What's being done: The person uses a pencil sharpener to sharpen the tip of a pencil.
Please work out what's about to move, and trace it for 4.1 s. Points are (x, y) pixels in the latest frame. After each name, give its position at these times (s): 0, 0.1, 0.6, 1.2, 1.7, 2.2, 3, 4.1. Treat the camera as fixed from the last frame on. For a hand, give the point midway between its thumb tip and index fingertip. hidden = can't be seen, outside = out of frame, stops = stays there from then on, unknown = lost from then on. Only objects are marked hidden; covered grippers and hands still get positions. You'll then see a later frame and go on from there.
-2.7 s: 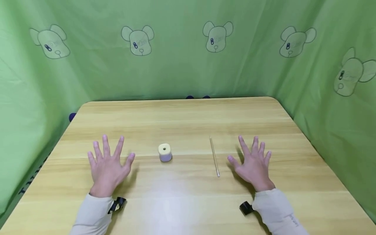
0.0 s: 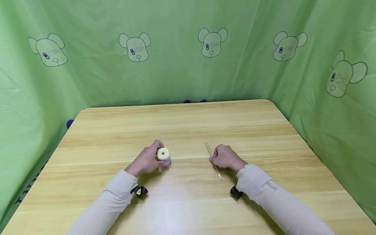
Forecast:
purple pencil sharpener with yellow lid: (164, 157) (164, 157) (163, 155) (162, 148) (163, 146) (167, 145) (169, 144) (170, 140)
yellow pencil: (213, 161) (213, 160) (212, 146) (208, 139) (203, 140) (199, 141) (196, 143) (196, 139)
left hand: (176, 156) (175, 157) (174, 155) (174, 149) (176, 147) (180, 145) (183, 145) (187, 139)
right hand: (221, 160) (221, 160) (223, 148) (221, 141) (217, 141) (216, 142) (211, 143) (212, 139)

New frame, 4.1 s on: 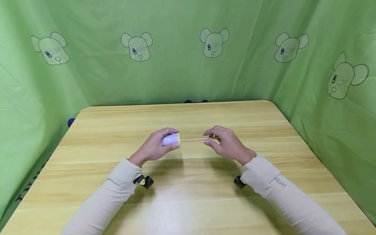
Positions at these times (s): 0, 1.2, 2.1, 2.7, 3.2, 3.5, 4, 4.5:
purple pencil sharpener with yellow lid: (171, 140) (174, 141) (176, 141) (177, 142) (177, 144) (176, 139) (177, 132) (178, 135)
yellow pencil: (197, 139) (199, 140) (199, 140) (199, 140) (199, 142) (198, 137) (200, 131) (200, 134)
left hand: (188, 139) (192, 139) (195, 142) (195, 142) (195, 144) (195, 140) (196, 133) (197, 136)
right hand: (213, 139) (215, 139) (214, 138) (213, 141) (213, 141) (211, 137) (210, 129) (211, 132)

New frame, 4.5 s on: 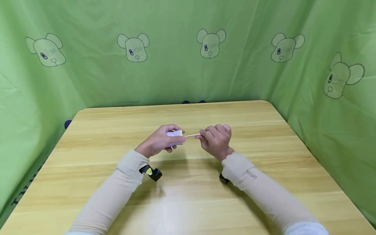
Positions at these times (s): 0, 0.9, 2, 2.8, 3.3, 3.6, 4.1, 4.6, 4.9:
right hand: (208, 132) (207, 136) (210, 127) (207, 135) (211, 142) (206, 140) (205, 128) (204, 132) (201, 136)

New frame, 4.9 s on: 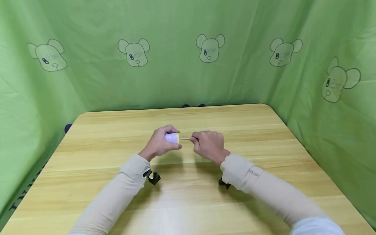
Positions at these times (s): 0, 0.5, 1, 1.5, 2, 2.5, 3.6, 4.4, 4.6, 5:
right hand: (200, 139) (201, 139) (201, 132) (206, 132) (204, 136) (203, 138) (206, 131) (206, 137) stops

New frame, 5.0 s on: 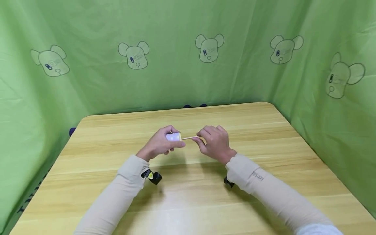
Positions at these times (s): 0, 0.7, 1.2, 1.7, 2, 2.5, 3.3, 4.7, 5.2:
purple pencil sharpener with yellow lid: (174, 137) (176, 137) (177, 141) (180, 145) (179, 143) (173, 138) stops
yellow pencil: (196, 137) (197, 136) (198, 140) (200, 144) (199, 142) (195, 136) (195, 140) (195, 136) (194, 140)
right hand: (205, 136) (206, 135) (210, 141) (209, 143) (207, 144) (204, 134) (206, 139) (203, 133) (203, 139)

